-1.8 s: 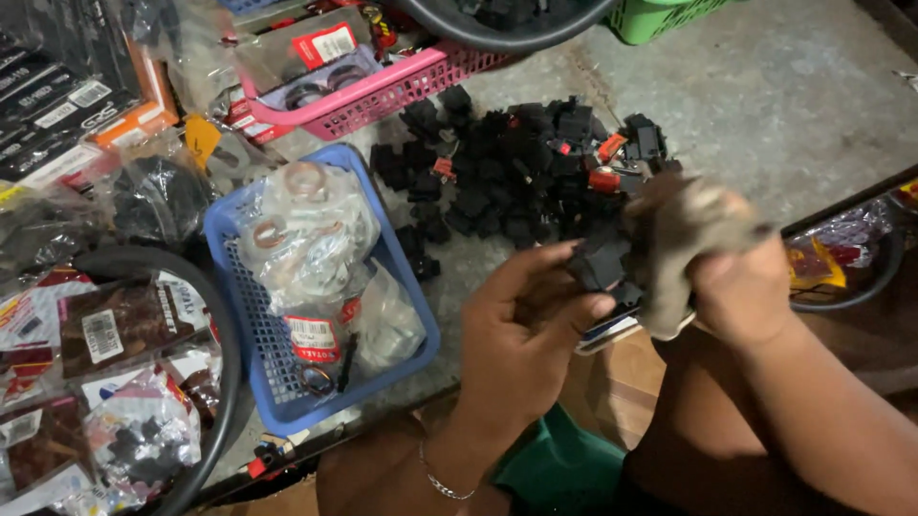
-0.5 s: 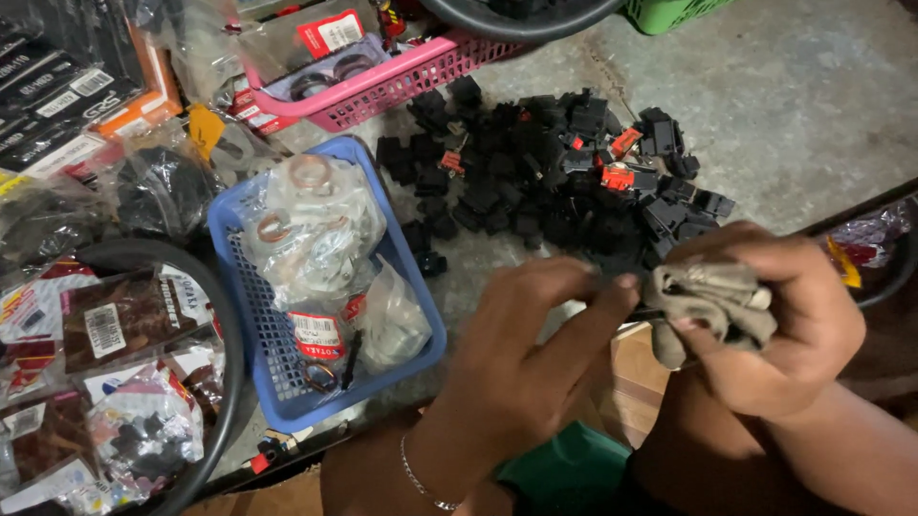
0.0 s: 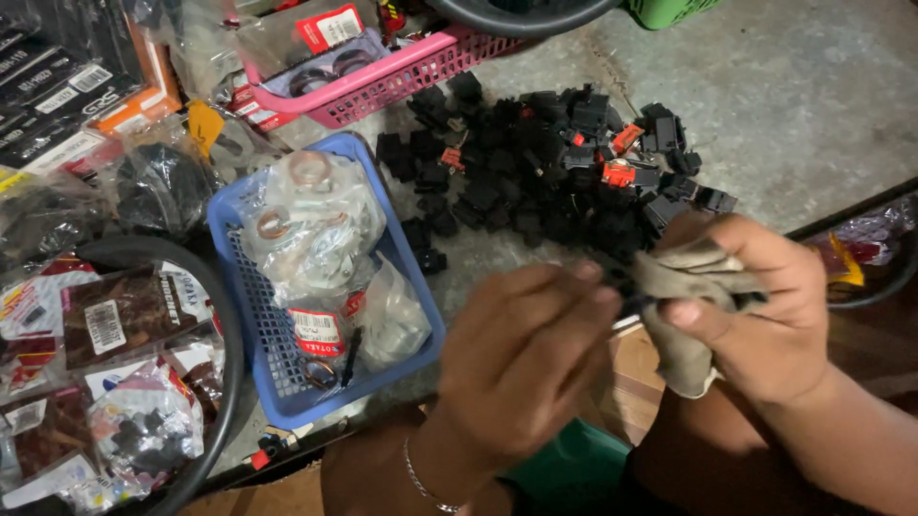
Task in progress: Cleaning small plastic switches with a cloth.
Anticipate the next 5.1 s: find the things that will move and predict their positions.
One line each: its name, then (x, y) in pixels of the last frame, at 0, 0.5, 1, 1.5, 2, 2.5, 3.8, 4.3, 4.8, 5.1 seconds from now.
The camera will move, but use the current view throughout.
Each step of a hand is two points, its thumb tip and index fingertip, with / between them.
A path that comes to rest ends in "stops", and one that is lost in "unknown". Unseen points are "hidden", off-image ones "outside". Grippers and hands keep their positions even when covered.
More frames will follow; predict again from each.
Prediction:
beige cloth: (691, 298) (695, 253) (676, 306) (648, 311) (696, 248) (654, 281) (669, 247) (671, 284) (683, 315) (693, 312)
small black plastic switch: (622, 290) (565, 255) (573, 265) (586, 297) (571, 248) (583, 259) hidden (600, 257) (627, 254) (637, 269)
left hand: (607, 314)/(605, 288) (551, 273)/(548, 223) (592, 290)/(569, 222) (601, 311)/(607, 246) (578, 274)/(554, 219) (587, 279)/(580, 228) (548, 306)/(542, 251) (580, 264)/(610, 220) (612, 270)/(641, 214) (638, 292)/(661, 230)
right hand: (676, 305)/(682, 283) (691, 257)/(691, 220) (665, 301)/(689, 259) (652, 303)/(662, 262) (682, 254)/(708, 206) (628, 275)/(640, 244) (642, 261)/(655, 230) (649, 300)/(664, 257) (657, 320)/(690, 279) (647, 309)/(687, 276)

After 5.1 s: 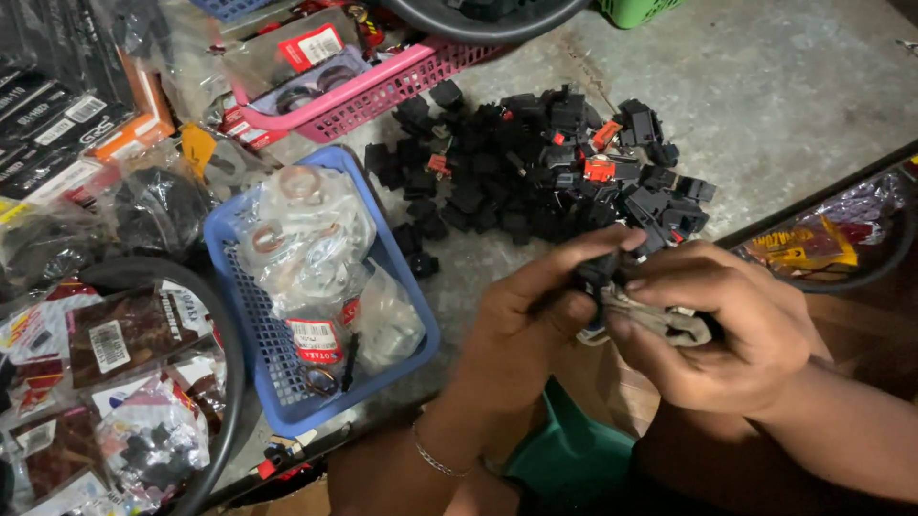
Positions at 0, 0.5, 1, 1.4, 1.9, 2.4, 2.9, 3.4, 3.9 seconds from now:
beige cloth: (654, 318) (625, 317) (646, 280) (649, 282) (701, 267) (641, 285) (626, 300) (613, 313) (606, 317)
small black plastic switch: (595, 278) (571, 263) (579, 267) (599, 291) (607, 294) (579, 286) (553, 279) (570, 287) (585, 275)
left hand: (595, 301)/(618, 240) (558, 282)/(577, 226) (583, 297)/(584, 239) (608, 324)/(614, 267) (613, 328)/(615, 271) (603, 309)/(602, 265) (548, 287)/(549, 254) (571, 303)/(565, 275) (574, 297)/(566, 266)
right hand: (613, 317)/(645, 282) (594, 314)/(606, 290) (639, 254)/(652, 221) (638, 257)/(653, 220) (729, 217)/(768, 187) (654, 255)/(638, 213) (587, 319)/(576, 252) (611, 321)/(567, 252) (611, 305)/(588, 249)

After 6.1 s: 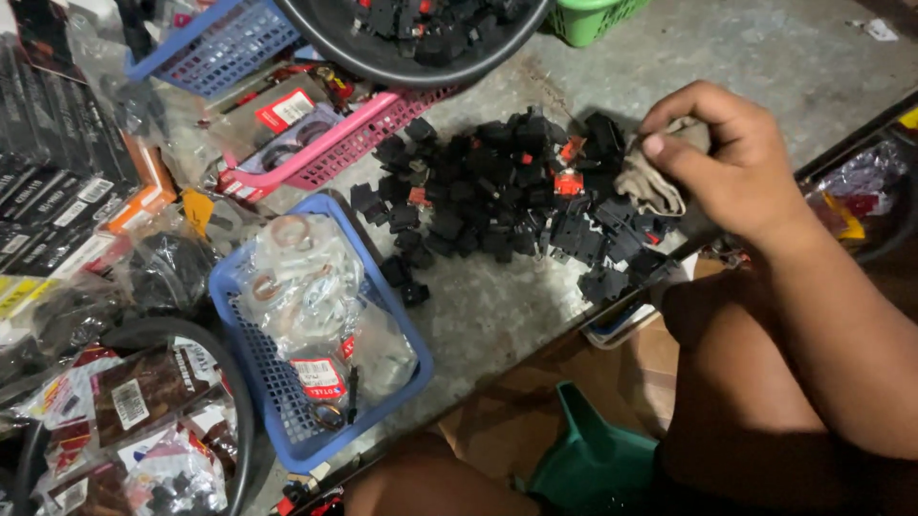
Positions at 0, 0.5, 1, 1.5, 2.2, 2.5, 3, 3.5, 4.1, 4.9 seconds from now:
beige cloth: (657, 172) (644, 192) (632, 211) (645, 268) (649, 209) (639, 248) (623, 256) (591, 281) (614, 252) (649, 241)
small black plastic switch: (579, 238) (565, 236) (592, 211) (580, 249) (539, 275) (548, 273) (546, 262) (541, 269) (518, 248) (603, 345)
right hand: (657, 139)/(660, 129) (584, 255)/(564, 218) (613, 232)/(599, 196) (626, 236)/(597, 217) (687, 130)/(622, 167) (653, 199)/(623, 186) (618, 240)/(621, 212) (570, 257)/(578, 239) (600, 216)/(606, 196) (651, 216)/(669, 189)

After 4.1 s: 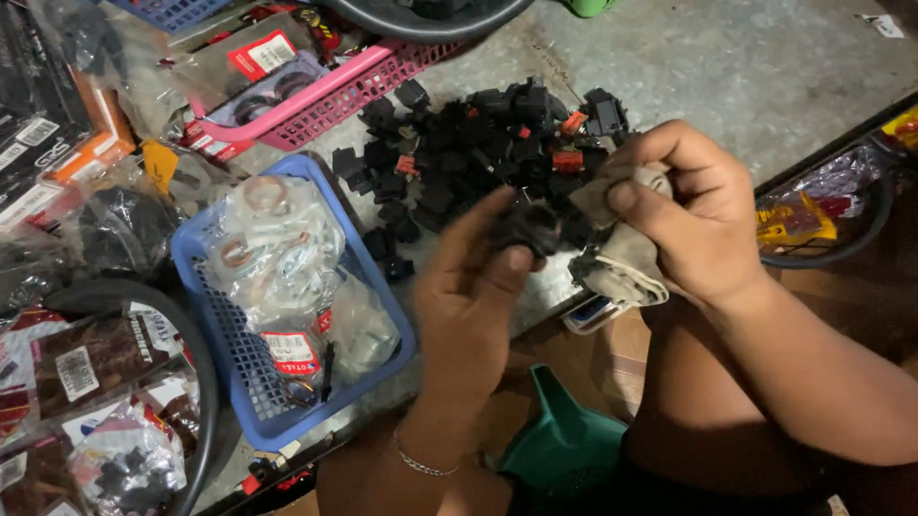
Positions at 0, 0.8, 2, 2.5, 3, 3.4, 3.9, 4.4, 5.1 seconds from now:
beige cloth: (625, 236) (667, 227) (614, 269) (628, 274) (645, 229) (657, 243) (647, 247) (639, 218) (647, 255)
small black plastic switch: (528, 229) (620, 335) (572, 257) (568, 268) (568, 240) (558, 237) (567, 246) (583, 249) (577, 262)
left hand: (522, 252)/(504, 199) (592, 361)/(626, 292) (560, 291)/(552, 253) (569, 294)/(556, 259) (556, 263)/(539, 225) (549, 261)/(528, 217) (555, 270)/(542, 229) (560, 270)/(547, 233) (572, 279)/(566, 234)
right hand: (613, 198)/(622, 177) (672, 200)/(692, 173) (599, 274)/(591, 241) (601, 265)/(605, 242) (618, 215)/(626, 190) (644, 226)/(655, 206) (614, 242)/(629, 221) (606, 225)/(626, 207) (612, 242)/(624, 220)

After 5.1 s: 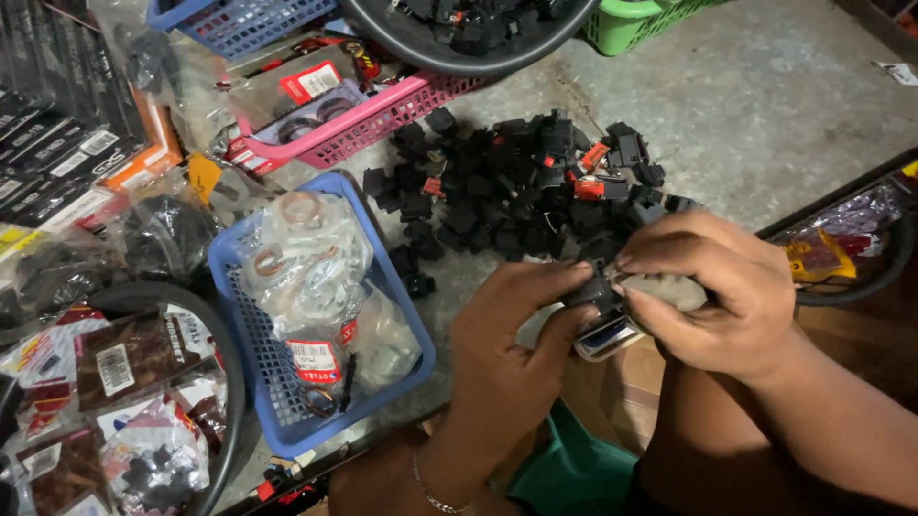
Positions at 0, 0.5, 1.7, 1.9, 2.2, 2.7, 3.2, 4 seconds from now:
beige cloth: (663, 292) (680, 305) (673, 279) (672, 294) (649, 320) (679, 295) (665, 301) (678, 323)
small black plastic switch: (594, 294) (614, 299) (558, 275) (578, 282) (598, 292) (593, 282) (588, 300) (576, 291)
left hand: (588, 310)/(585, 267) (597, 328)/(611, 298) (547, 281)/(558, 243) (547, 278)/(573, 251) (586, 299)/(604, 269) (601, 314)/(578, 252) (620, 331)/(586, 266) (602, 330)/(555, 264)
right hand: (629, 278)/(642, 257) (640, 272)/(663, 255) (637, 283)/(640, 267) (655, 285)/(656, 260) (621, 319)/(630, 292) (673, 256)/(704, 223) (643, 278)/(674, 258) (645, 333)/(635, 316)

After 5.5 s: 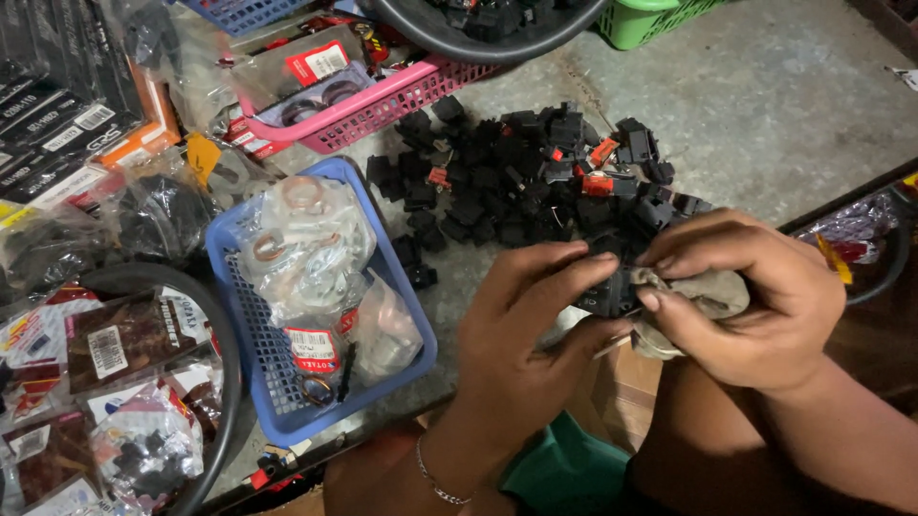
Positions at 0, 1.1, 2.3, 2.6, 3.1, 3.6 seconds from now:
left hand: (626, 331)/(604, 264) (607, 311)/(576, 273) (610, 305)/(604, 281) (616, 305)/(605, 283) (619, 313)/(602, 283) (618, 315)/(600, 290)
right hand: (651, 286)/(677, 262) (644, 300)/(654, 278) (647, 286)/(669, 267) (646, 285)/(667, 268) (650, 278)/(667, 262) (650, 290)/(666, 270)

